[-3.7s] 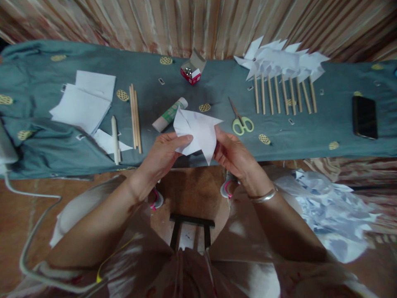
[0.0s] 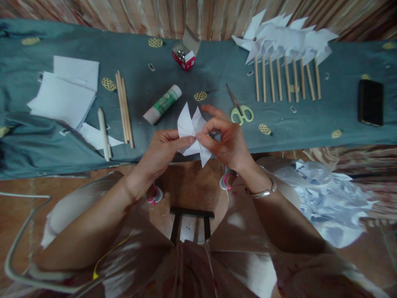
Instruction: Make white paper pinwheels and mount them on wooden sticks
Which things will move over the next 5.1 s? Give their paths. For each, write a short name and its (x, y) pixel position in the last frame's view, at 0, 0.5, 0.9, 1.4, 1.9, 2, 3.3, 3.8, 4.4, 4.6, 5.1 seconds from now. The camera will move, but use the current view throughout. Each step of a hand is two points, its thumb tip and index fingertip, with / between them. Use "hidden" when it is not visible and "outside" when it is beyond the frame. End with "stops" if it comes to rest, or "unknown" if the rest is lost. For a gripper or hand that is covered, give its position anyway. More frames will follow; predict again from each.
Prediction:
white paper pinwheel without a stick: (195, 135) (195, 132) (198, 135) (195, 137) (194, 138) (195, 138) (193, 133) (190, 125) (188, 125) (188, 125) (197, 136)
left hand: (196, 139)/(196, 141) (196, 139)/(193, 144) (199, 143)/(196, 147) (197, 142)/(194, 147) (197, 143)/(192, 149) (197, 142)/(192, 149) (196, 137)/(193, 140) (194, 128)/(190, 132) (191, 127)/(191, 128) (191, 128)/(191, 128) (198, 141)/(195, 145)
right hand: (195, 137)/(202, 139) (206, 119)/(207, 118) (202, 120)/(201, 118) (203, 130)/(199, 128) (205, 133)/(198, 134) (205, 133)/(199, 134) (197, 138)/(203, 109) (193, 136)/(194, 138) (200, 126)/(199, 140) (201, 124)/(200, 137) (209, 117)/(205, 115)

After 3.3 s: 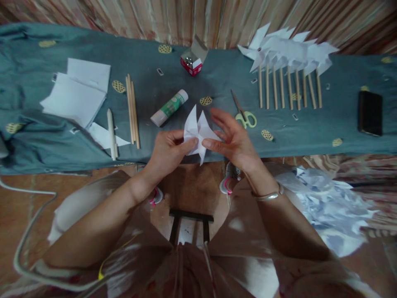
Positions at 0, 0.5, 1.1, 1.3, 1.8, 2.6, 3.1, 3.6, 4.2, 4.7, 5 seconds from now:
white paper pinwheel without a stick: (199, 137) (198, 128) (195, 129) (195, 128) (203, 139) (204, 143) (204, 143) (206, 145) (207, 148) (207, 152) (207, 152)
left hand: (202, 141)/(199, 143) (200, 132)/(197, 135) (199, 131)/(198, 131) (198, 132)/(197, 132) (204, 144)/(200, 148) (204, 146)/(200, 153) (206, 146)/(199, 154) (205, 151)/(205, 151) (206, 154)/(204, 155) (208, 158)/(205, 160) (209, 158)/(205, 161)
right hand: (203, 141)/(210, 114) (201, 139)/(200, 141) (207, 130)/(205, 143) (208, 128)/(206, 140) (215, 122)/(211, 119) (218, 137)/(208, 140) (214, 137)/(207, 138) (212, 133)/(211, 135) (208, 141)/(209, 141) (205, 148)/(208, 151) (205, 152)/(208, 153)

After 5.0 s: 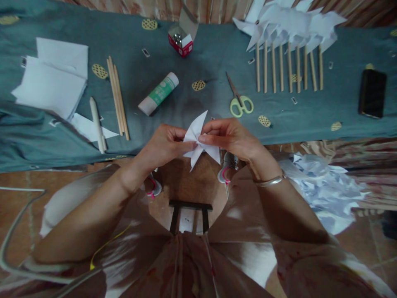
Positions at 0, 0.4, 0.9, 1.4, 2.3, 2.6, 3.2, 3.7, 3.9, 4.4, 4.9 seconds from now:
white paper pinwheel without a stick: (199, 141) (200, 143) (201, 145) (201, 145) (195, 128) (190, 121) (193, 121) (194, 116) (193, 115) (192, 110) (190, 101)
left hand: (202, 147)/(198, 150) (202, 149)/(197, 153) (202, 150)/(202, 150) (201, 147)/(200, 151) (197, 133)/(197, 133) (193, 126)/(191, 126) (196, 124)/(192, 127) (196, 121)/(192, 127) (196, 120)/(192, 124) (192, 112)/(191, 117) (191, 104)/(191, 106)
right hand: (196, 141)/(201, 141) (196, 143)/(201, 143) (197, 144)/(206, 143) (196, 146)/(204, 144) (200, 124)/(197, 128) (194, 127)/(193, 116) (193, 122)/(196, 109) (195, 115)/(197, 103) (196, 111)/(197, 101) (201, 100)/(200, 92) (190, 100)/(189, 105)

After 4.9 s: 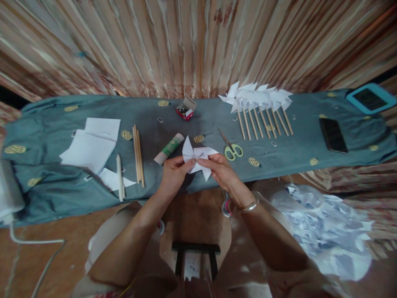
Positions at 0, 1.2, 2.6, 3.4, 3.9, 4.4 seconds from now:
white paper pinwheel without a stick: (197, 158) (197, 156) (158, 137) (155, 136) (149, 136) (149, 136)
left hand: (197, 160)/(197, 159) (196, 158)/(196, 158) (159, 139)/(157, 137) (155, 139)/(154, 137) (148, 140)/(148, 138) (148, 140)/(149, 138)
right hand: (197, 160)/(196, 160) (194, 156)/(195, 157) (196, 148)/(197, 149) (185, 109)/(181, 112) (181, 112)/(179, 113) (184, 111)/(182, 114)

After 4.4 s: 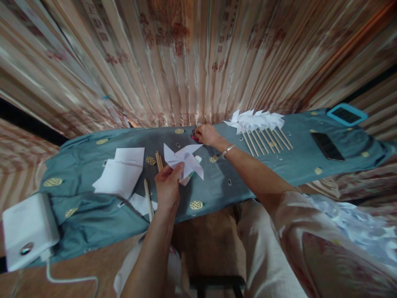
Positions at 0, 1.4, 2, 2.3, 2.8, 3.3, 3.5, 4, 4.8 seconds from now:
white paper pinwheel without a stick: (184, 160) (203, 163) (209, 164) (217, 168) (222, 169) stops
left hand: (184, 163)/(182, 161) (205, 165)/(200, 163) (208, 168)/(206, 166) (214, 170)/(213, 175) (225, 171)/(222, 170) (222, 173)/(220, 172) stops
right hand: (199, 135)/(197, 138) (220, 174)/(218, 176) (229, 170)/(228, 171) (229, 174)/(227, 176) (225, 174)/(225, 174) stops

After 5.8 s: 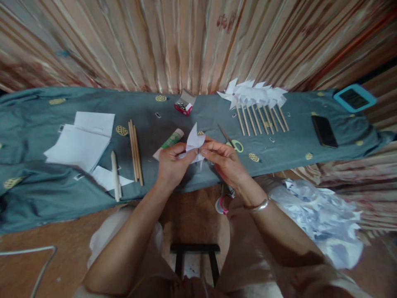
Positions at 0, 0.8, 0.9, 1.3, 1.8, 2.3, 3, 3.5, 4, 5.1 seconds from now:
left hand: (198, 150)/(194, 157) (200, 152)/(196, 154) (199, 152)/(196, 154) (202, 151)/(197, 149) (203, 150)/(197, 151) (200, 149)/(196, 152) (200, 147)/(197, 148) (198, 146)/(195, 154) (195, 145)/(193, 151) (193, 143)/(189, 153)
right hand: (201, 152)/(202, 154) (199, 152)/(201, 147) (199, 151)/(204, 137) (201, 150)/(208, 131) (201, 149)/(208, 132) (199, 148)/(208, 132) (200, 146)/(209, 134) (200, 145)/(208, 135) (198, 143)/(206, 134) (195, 142)/(203, 135)

